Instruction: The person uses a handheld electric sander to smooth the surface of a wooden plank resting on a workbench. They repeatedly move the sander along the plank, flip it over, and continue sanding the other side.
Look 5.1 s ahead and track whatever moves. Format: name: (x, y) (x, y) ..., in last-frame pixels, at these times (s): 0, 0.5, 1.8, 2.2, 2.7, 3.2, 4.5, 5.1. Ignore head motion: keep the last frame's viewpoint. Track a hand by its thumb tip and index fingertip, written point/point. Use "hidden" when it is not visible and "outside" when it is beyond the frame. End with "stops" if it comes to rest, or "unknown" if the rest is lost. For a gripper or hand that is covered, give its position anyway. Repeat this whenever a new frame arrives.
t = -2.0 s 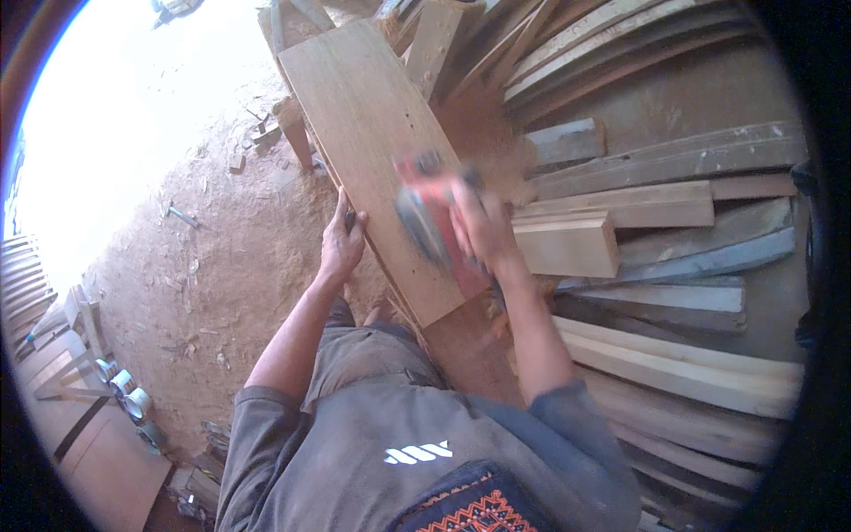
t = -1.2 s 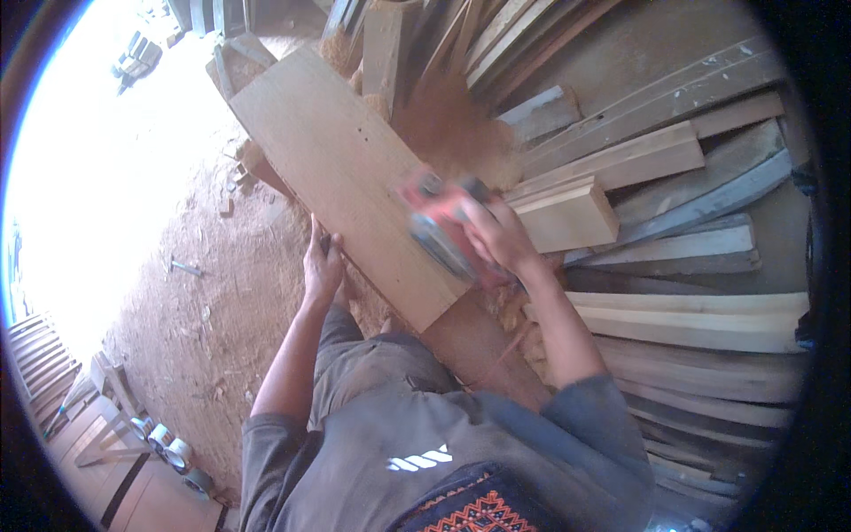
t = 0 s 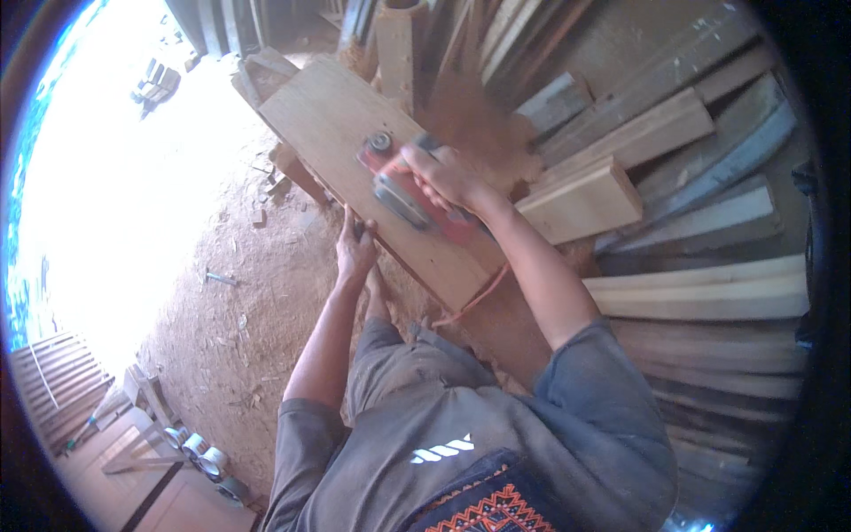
red and gray electric planer (sander): (410, 184) (538, 349) (533, 340) (533, 340) (533, 340) (533, 340) (519, 331) (487, 317)
wide wooden plank: (372, 173) (407, 183) (407, 183) (385, 184) (382, 177) (380, 190) (390, 205) (390, 205)
metal try square: (359, 231) (293, 257) (412, 291) (399, 257) (367, 266) (402, 279) (415, 255) (416, 255)
left hand: (371, 223)/(348, 204) (263, 236)/(254, 226) (412, 284)/(420, 271) (353, 299)/(356, 283) (371, 265)/(366, 259) (421, 267)/(400, 271) (379, 277)/(381, 263) (385, 276)/(387, 265)
right hand: (410, 151)/(423, 187) (554, 352)/(543, 369) (511, 257)/(523, 247) (475, 226)/(487, 213) (477, 231)/(490, 219) (480, 248)/(492, 236) (533, 341)/(526, 347) (505, 328)/(504, 337)

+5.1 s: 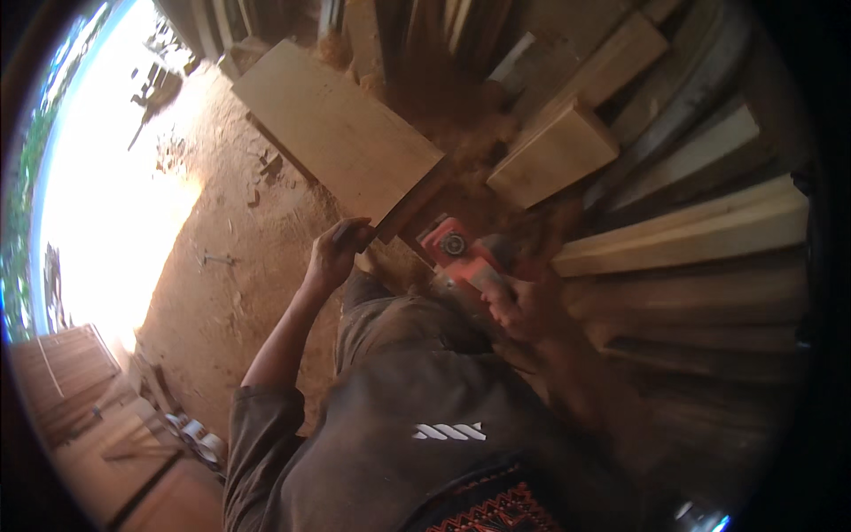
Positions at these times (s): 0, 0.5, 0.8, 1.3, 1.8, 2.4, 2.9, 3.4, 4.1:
red and gray electric planer (sander): (468, 266) (440, 262) (394, 201) (466, 255) (413, 182) (386, 128) (480, 191) (459, 206) (415, 181)
wide wooden plank: (340, 130) (340, 130) (340, 130) (358, 155) (342, 144) (352, 144) stops
metal try square: (396, 210) (294, 282) (330, 291) (379, 231) (373, 231) (370, 235) (370, 239) (369, 237) (333, 254)
left hand: (363, 231)/(367, 222) (279, 321)/(279, 308) (318, 317)/(323, 315) (387, 222)/(356, 206) (383, 226)/(351, 206) (380, 227)/(350, 210) (380, 230)/(350, 211) (380, 228)/(351, 211) (338, 237)/(331, 233)
right hand: (490, 280)/(492, 294) (459, 251)/(472, 277) (396, 176)/(415, 203) (499, 253)/(509, 283) (428, 155)/(449, 188) (394, 94)/(405, 132) (505, 173)/(512, 206) (483, 194)/(497, 228) (417, 154)/(429, 189)

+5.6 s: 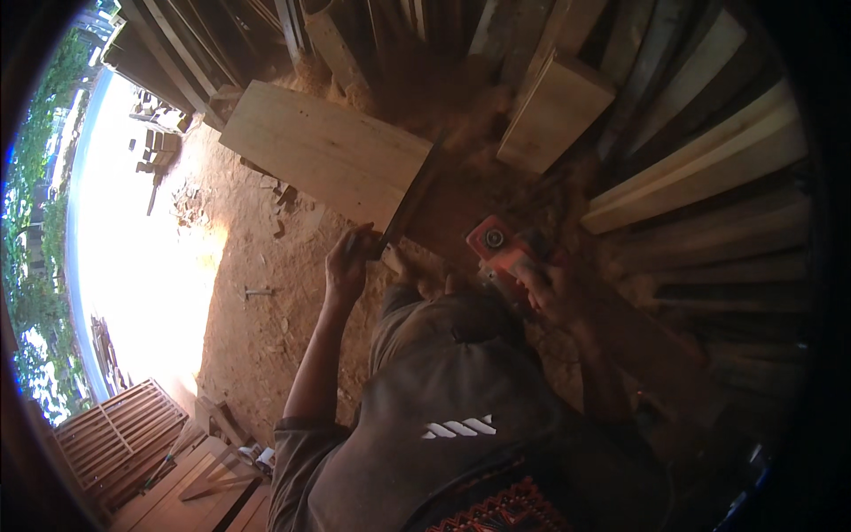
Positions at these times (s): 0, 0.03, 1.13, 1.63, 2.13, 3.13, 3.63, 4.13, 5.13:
red and gray electric planer (sander): (512, 262) (512, 261) (333, 185) (434, 203) (395, 147) (410, 175) (324, 138) (479, 228) (516, 268)
metal try square: (402, 210) (403, 208) (310, 280) (367, 225) (362, 229) (361, 233) (363, 229) (328, 245) (391, 202)
left hand: (367, 237)/(370, 226) (367, 237)/(370, 226) (294, 299)/(295, 290) (374, 214)/(340, 208) (370, 217)/(339, 211) (370, 222)/(341, 213) (370, 218)/(339, 209) (336, 234)/(324, 230) (358, 233)/(362, 221)
right hand: (523, 268)/(521, 284) (522, 269)/(520, 280) (324, 177)/(330, 175) (448, 188)/(469, 214) (395, 121)/(425, 145) (411, 160)/(431, 173) (311, 113)/(338, 136) (497, 238)/(503, 251) (533, 278)/(532, 271)

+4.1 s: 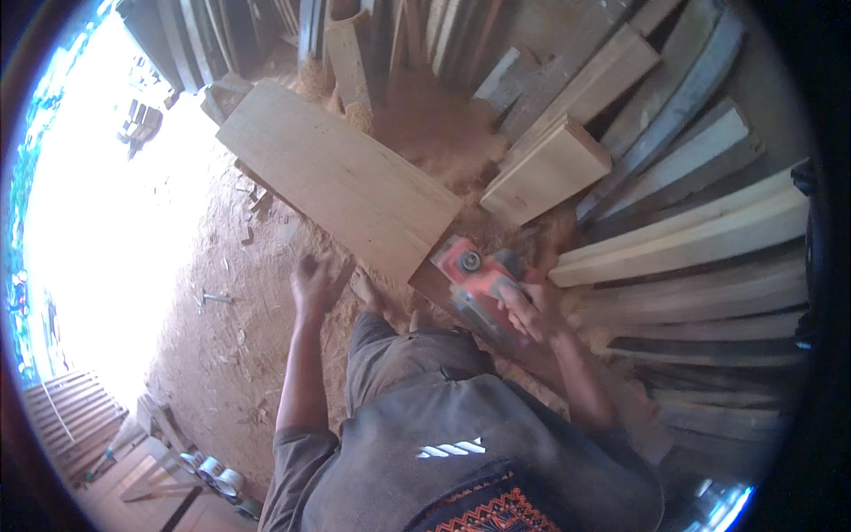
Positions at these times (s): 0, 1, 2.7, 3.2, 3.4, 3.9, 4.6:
red and gray electric planer (sander): (481, 282) (507, 321) (489, 312) (498, 302) (466, 291) (347, 221) (402, 258)
metal try square: (314, 270) (396, 242) (330, 187) (315, 170) (314, 173) (256, 249) (280, 305)
left hand: (325, 261)/(310, 253) (361, 269)/(364, 257) (299, 212)/(305, 205) (288, 196)/(290, 189) (292, 196)/(293, 186) (241, 278)/(243, 272) (267, 341)/(270, 335)
right hand: (499, 294)/(500, 305) (523, 332)/(519, 324) (506, 300)/(504, 302) (520, 325)/(511, 335) (490, 307)/(493, 320) (346, 198)/(362, 224) (424, 253)/(445, 279)

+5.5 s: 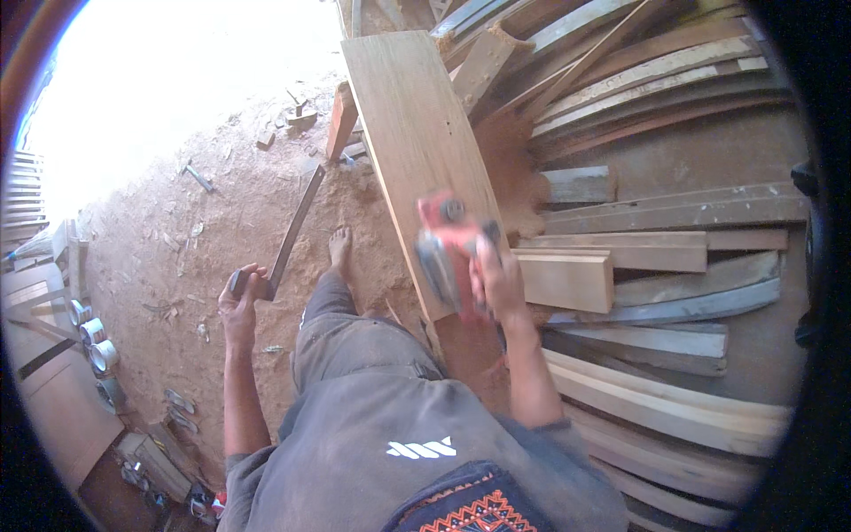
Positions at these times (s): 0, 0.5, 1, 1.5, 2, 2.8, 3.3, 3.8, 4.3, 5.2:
red and gray electric planer (sander): (456, 249) (466, 258) (489, 361) (472, 342) (440, 275) (475, 309) (430, 128) (477, 353) (487, 394) (486, 392)
wide wooden plank: (423, 160) (423, 160) (423, 160) (423, 160) (423, 160) (423, 160) (423, 160) (417, 175) (433, 194) (451, 202)
metal try square: (289, 242) (365, 219) (425, 219) (432, 219) (345, 204) (280, 236) (270, 183) (326, 91) (341, 155) (379, 293)
left hand: (254, 275)/(256, 267) (311, 239)/(316, 229) (387, 224)/(389, 218) (389, 230)/(389, 224) (304, 231)/(306, 221) (248, 261)/(249, 255) (251, 164)/(249, 172) (364, 74)/(349, 43) (288, 205)/(265, 155) (405, 257)/(397, 269)
right hand: (484, 240)/(477, 271) (484, 247)/(476, 275) (503, 373)/(486, 384) (486, 360)/(477, 371) (456, 276)/(454, 303) (502, 318)/(493, 344) (452, 96)/(446, 131) (505, 367)/(482, 382) (500, 410)/(481, 414) (506, 403)/(488, 410)

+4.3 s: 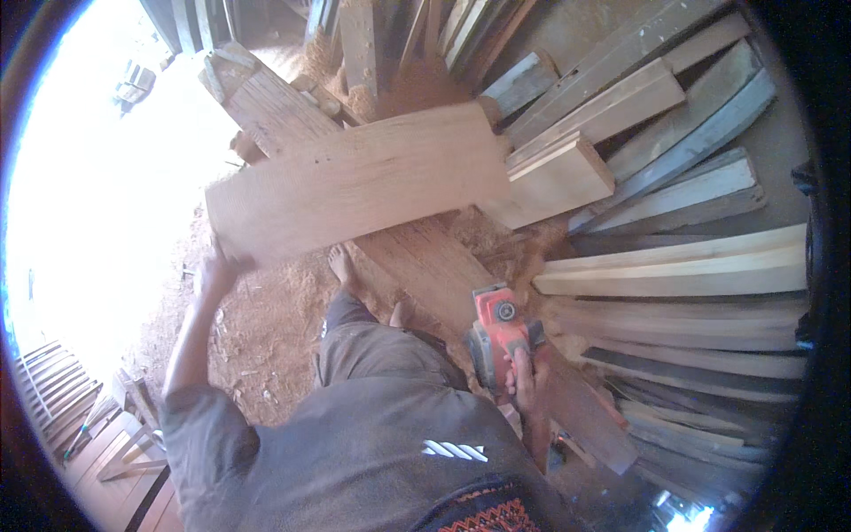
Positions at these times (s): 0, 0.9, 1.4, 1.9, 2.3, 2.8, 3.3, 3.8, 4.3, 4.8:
red and gray electric planer (sander): (503, 338) (509, 335) (513, 334) (507, 334) (502, 336) (500, 336) (502, 332) (469, 310) (314, 184) (445, 274)
wide wooden plank: (359, 180) (371, 177) (343, 202) (332, 174) stops
metal try square: (270, 195) (361, 290) (345, 291) (322, 276) (271, 252) (393, 253) (394, 260) (264, 282) (297, 278) (321, 225)
left hand: (251, 259)/(215, 232) (362, 248)/(368, 260) (350, 274)/(359, 282) (333, 258)/(327, 259) (208, 304)/(216, 272) (347, 280)/(352, 270) (355, 287)/(360, 278) (255, 294)/(263, 296) (303, 268)/(301, 279) (328, 215)/(300, 205)
right hand: (521, 349)/(508, 360) (532, 338)/(522, 351) (535, 336)/(523, 349) (528, 339)/(517, 351) (518, 345)/(509, 355) (512, 349)/(507, 339) (517, 349)/(508, 353) (491, 328)/(491, 339) (311, 164)/(325, 184) (470, 276)/(479, 304)

